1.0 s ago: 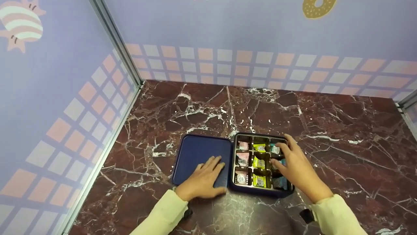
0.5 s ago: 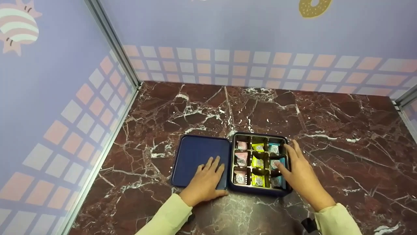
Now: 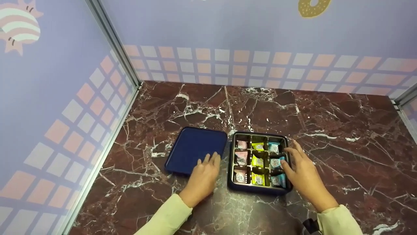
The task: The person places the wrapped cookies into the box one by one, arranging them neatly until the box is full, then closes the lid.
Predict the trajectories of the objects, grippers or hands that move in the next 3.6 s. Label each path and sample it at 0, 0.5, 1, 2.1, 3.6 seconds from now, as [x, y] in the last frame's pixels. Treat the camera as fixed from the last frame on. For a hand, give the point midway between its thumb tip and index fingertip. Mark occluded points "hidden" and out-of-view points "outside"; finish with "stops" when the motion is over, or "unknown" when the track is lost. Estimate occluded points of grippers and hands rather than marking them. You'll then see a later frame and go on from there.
dark blue square tin lid: [196, 152] [205, 125] [241, 135] [262, 159] [262, 160]
left hand: [213, 161] [198, 130] [216, 141] [236, 168] [236, 151]
right hand: [280, 152] [279, 150] [263, 146] [278, 171] [277, 158]

